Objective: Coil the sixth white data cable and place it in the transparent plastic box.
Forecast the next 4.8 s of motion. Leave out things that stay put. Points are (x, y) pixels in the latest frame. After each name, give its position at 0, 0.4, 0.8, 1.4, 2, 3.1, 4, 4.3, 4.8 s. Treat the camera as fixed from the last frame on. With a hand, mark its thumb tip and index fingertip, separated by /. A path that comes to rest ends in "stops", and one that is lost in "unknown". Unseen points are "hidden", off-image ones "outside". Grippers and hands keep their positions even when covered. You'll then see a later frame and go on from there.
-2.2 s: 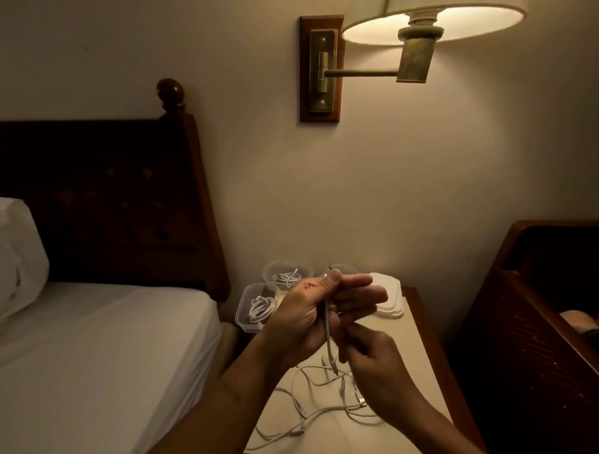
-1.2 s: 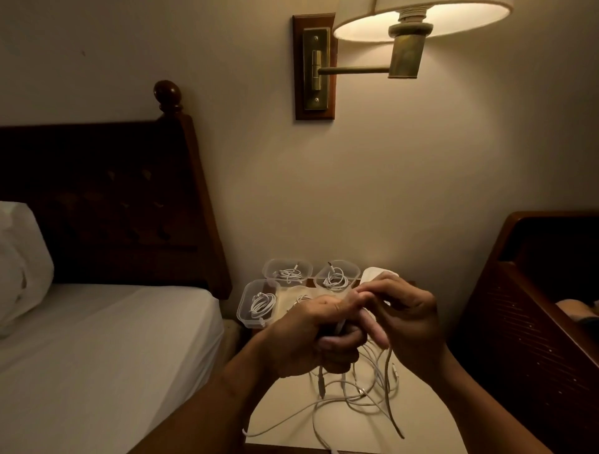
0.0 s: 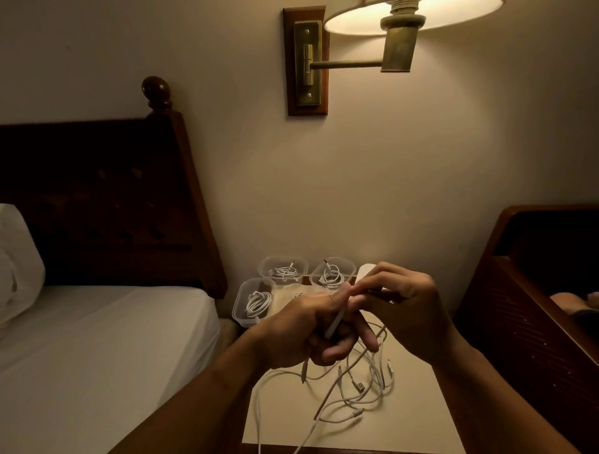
white data cable: (335, 325) (337, 302) (343, 316) (331, 316) (319, 306) (322, 316) (328, 318) (324, 311) (347, 303)
left hand: (352, 281)/(375, 340) (333, 245)/(370, 266) (359, 277)/(353, 303) (344, 288)/(336, 321) (292, 275)/(289, 299) (331, 287)/(319, 318) (340, 275)/(349, 327) (330, 257)/(341, 325) (344, 274)/(362, 292)
right hand: (352, 293)/(351, 286) (341, 313)/(330, 321) (340, 325)/(338, 324) (352, 294)/(345, 290) (368, 342)/(365, 336) (347, 307)/(336, 303) (347, 317)/(335, 303) (340, 299)/(327, 288) (364, 282)/(358, 279)

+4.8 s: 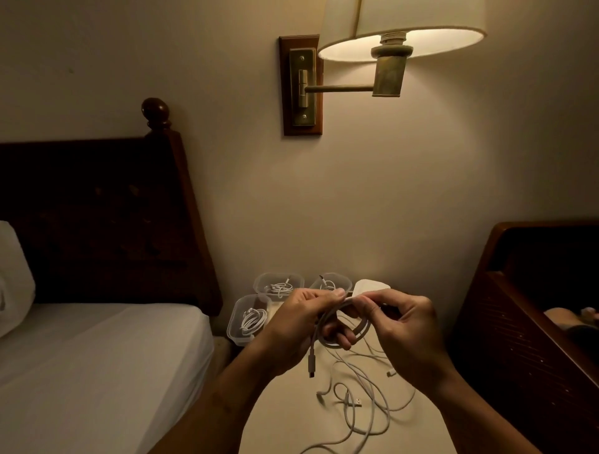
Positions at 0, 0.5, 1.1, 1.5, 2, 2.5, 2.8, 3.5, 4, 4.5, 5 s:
white data cable: (343, 322) (344, 313) (346, 311) (334, 307) (336, 304) (334, 305) (329, 309) (336, 304) (337, 310) (331, 328) (332, 335)
left hand: (339, 293)/(357, 311) (335, 289)/(343, 308) (337, 288)/(342, 305) (326, 284)/(333, 302) (328, 280)/(336, 299) (325, 279)/(334, 299) (317, 282)/(324, 303) (330, 273)/(337, 294) (328, 281)/(333, 305) (323, 293)/(330, 313) (328, 301)/(346, 323)
right hand: (360, 301)/(353, 298) (367, 295)/(356, 288) (361, 284)/(355, 272) (354, 306)/(339, 276) (344, 298)/(347, 289) (351, 290)/(355, 281) (369, 290)/(361, 285) (358, 309)/(343, 294) (340, 308)/(349, 309) (345, 326)/(349, 344) (341, 316)/(329, 314)

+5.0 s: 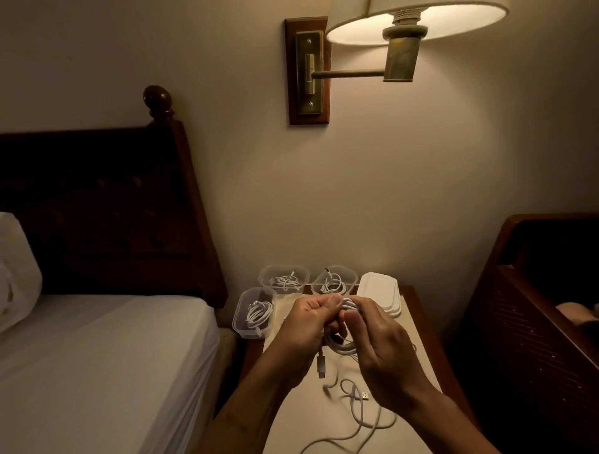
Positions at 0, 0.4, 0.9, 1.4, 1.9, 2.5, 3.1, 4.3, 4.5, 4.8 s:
white data cable: (341, 330) (345, 329) (352, 326) (353, 325) (353, 321) (349, 320) (350, 320) (340, 325) (341, 338) (338, 337)
left hand: (337, 295)/(355, 317) (339, 305)/(355, 318) (344, 303)/(348, 310) (331, 314)/(339, 322) (344, 305)/(342, 304) (333, 302)/(334, 296) (342, 320)/(345, 294) (316, 316)/(314, 332) (316, 324)/(314, 336) (306, 322)/(309, 327)
right hand: (351, 311)/(338, 308) (353, 307)/(346, 304) (359, 299)/(348, 294) (356, 302)/(354, 298) (352, 294)/(345, 293) (357, 285)/(343, 297) (354, 284)/(337, 295) (355, 312)/(351, 321) (351, 338)/(340, 319) (355, 338)/(341, 296)

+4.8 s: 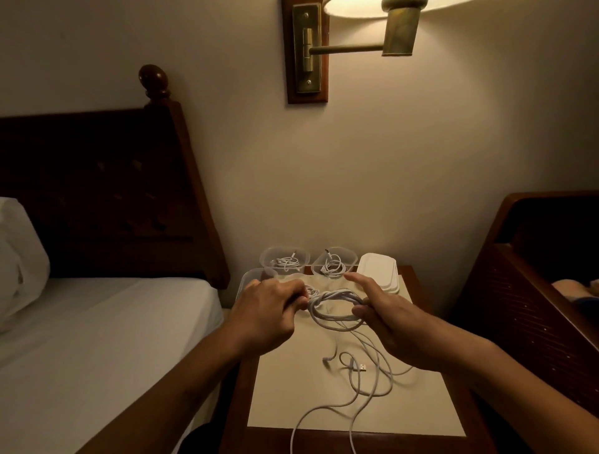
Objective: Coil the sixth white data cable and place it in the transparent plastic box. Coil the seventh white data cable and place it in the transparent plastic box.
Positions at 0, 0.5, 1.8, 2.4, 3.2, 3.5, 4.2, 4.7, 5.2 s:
white data cable: (336, 309) (340, 303) (344, 296) (339, 263) (332, 271) (330, 269) (328, 266) (336, 265) (336, 265)
white data cable: (373, 352) (373, 352) (373, 352) (373, 352) (373, 352) (373, 352) (373, 352) (369, 349) (353, 296)
left hand: (305, 296)/(308, 301) (306, 286)/(307, 293) (321, 295)/(326, 294) (312, 336)/(299, 316) (317, 339)/(300, 313) (317, 338)/(300, 313) (317, 338)/(300, 313) (316, 337)/(301, 313) (350, 276)/(352, 271)
right hand: (352, 310)/(339, 271) (360, 305)/(345, 270) (357, 283)/(353, 285) (355, 256)/(354, 270) (341, 265)/(344, 263) (339, 261)/(343, 263) (336, 266)/(337, 268) (333, 312)/(345, 319) (364, 278)/(359, 281)

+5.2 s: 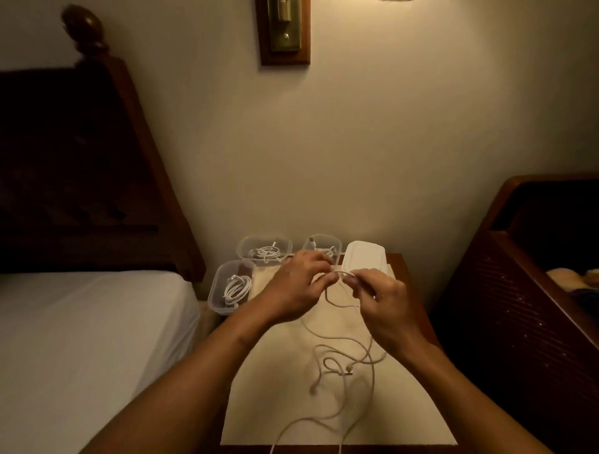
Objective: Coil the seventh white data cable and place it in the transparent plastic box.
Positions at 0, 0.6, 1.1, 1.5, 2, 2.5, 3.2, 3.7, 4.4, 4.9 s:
white data cable: (339, 290) (334, 218) (320, 206) (321, 297) (289, 285) (279, 264) (312, 315) (308, 279) (340, 261) (335, 264)
left hand: (335, 276)/(338, 269) (304, 216)/(316, 222) (281, 193)/(295, 201) (300, 282)/(309, 284) (296, 233)/(309, 243) (256, 203)/(267, 205) (297, 275)/(291, 286) (281, 228)/(282, 238) (293, 288)/(296, 311) (364, 349)/(349, 324)
right hand: (351, 278)/(345, 281) (370, 276)/(363, 266) (349, 305)/(343, 305) (356, 288)/(357, 282) (292, 363)/(297, 351) (268, 355)/(254, 340) (292, 301)/(292, 287) (313, 317)/(307, 312) (366, 300)/(360, 303) (342, 293)/(347, 296)

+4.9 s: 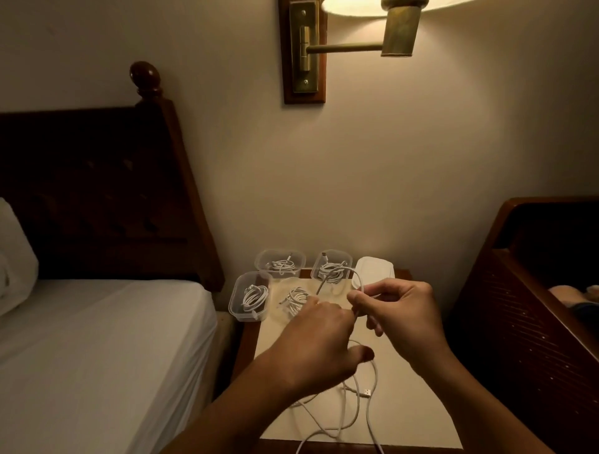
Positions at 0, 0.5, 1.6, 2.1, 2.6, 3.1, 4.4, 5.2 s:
white data cable: (346, 273) (341, 299) (327, 290) (325, 301) (319, 279) (331, 306) (291, 251) (316, 303)
left hand: (370, 339)/(358, 321) (343, 301)/(354, 316) (333, 287)/(349, 289) (342, 269)/(336, 323) (319, 240)/(346, 259) (332, 294)/(315, 328) (280, 210)/(312, 206) (340, 263)/(330, 306)
right hand: (352, 292)/(356, 295) (344, 292)/(328, 284) (318, 318)/(328, 314) (343, 281)/(341, 273) (316, 318)/(305, 321) (333, 308)/(331, 310) (329, 312)/(316, 319) (341, 269)/(342, 265)

